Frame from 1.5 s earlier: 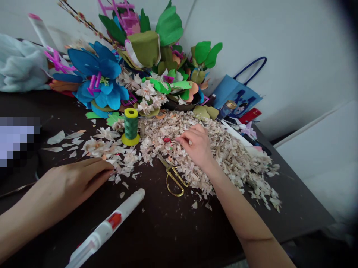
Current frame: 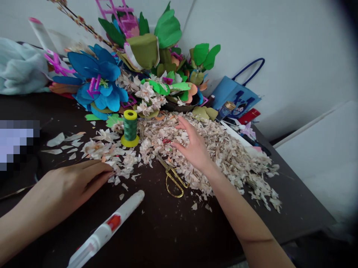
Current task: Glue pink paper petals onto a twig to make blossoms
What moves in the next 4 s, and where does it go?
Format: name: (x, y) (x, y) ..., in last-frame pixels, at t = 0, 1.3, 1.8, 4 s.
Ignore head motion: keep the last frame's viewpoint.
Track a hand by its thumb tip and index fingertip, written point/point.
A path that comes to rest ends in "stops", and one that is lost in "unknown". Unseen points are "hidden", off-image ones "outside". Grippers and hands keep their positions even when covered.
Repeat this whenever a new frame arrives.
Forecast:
right hand: (174, 142)/(177, 115) (178, 141)/(175, 117) (180, 137)/(181, 138) (166, 150)/(164, 148)

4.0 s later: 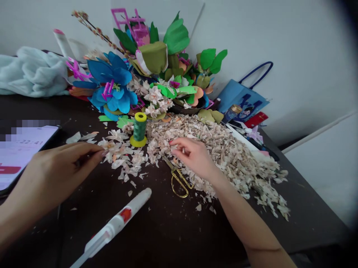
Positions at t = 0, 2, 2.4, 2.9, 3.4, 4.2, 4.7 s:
pale pink paper petal: hidden (139, 152) (133, 155) (128, 160) (125, 157) stops
right hand: (173, 150)/(171, 149) (146, 154)/(144, 158) (136, 156)/(137, 155) (128, 160)/(132, 160) (126, 171)/(130, 165) (131, 166)/(135, 164) (128, 165)/(132, 165)

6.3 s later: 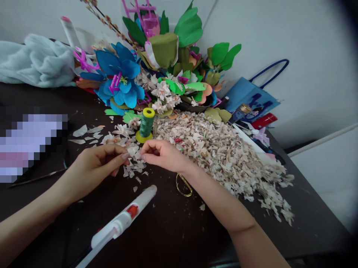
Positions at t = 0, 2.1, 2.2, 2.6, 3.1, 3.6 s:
right hand: (141, 161)/(144, 159) (138, 154)/(141, 162) (139, 150)/(142, 161) (134, 161)/(139, 160) (137, 154)/(142, 155) (134, 155)/(138, 157)

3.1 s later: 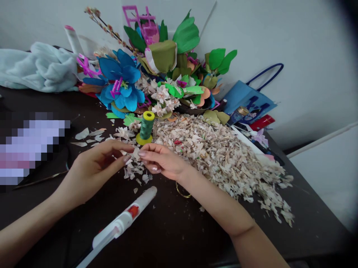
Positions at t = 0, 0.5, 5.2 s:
pale pink paper petal: (136, 154) (134, 158) (170, 171)
left hand: (129, 158)/(133, 149) (132, 165)/(131, 164) unknown
right hand: (137, 155)/(143, 157) (135, 156)/(138, 159) (174, 170)/(177, 174)

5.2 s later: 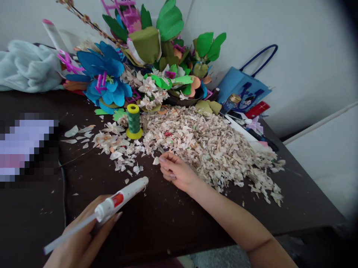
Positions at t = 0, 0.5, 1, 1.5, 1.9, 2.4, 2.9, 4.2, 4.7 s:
twig with pale pink blossoms: (103, 141) (103, 141) (103, 141) (89, 132) (95, 133) (98, 135) (100, 134) stops
pale pink paper petal: (156, 161) (166, 142) (145, 121) (136, 127) (114, 122) (111, 125) (111, 127) (113, 129) (112, 131)
right hand: (159, 160)/(163, 164) (171, 141)/(174, 145) (150, 119)/(154, 126) (141, 126)/(146, 132) (118, 120)/(126, 127) (114, 122)/(123, 130) (115, 124)/(121, 131) (123, 122)/(124, 137) (116, 128)/(119, 136)

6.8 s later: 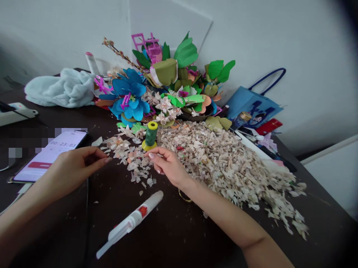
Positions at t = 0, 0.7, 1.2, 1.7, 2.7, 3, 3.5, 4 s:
right hand: (150, 154)/(146, 157) (198, 159)/(197, 162) (235, 157)/(233, 159) (210, 166)/(205, 167) (202, 171)/(191, 169) (200, 170)/(189, 168) (176, 160)/(166, 157) (187, 147)/(184, 148)

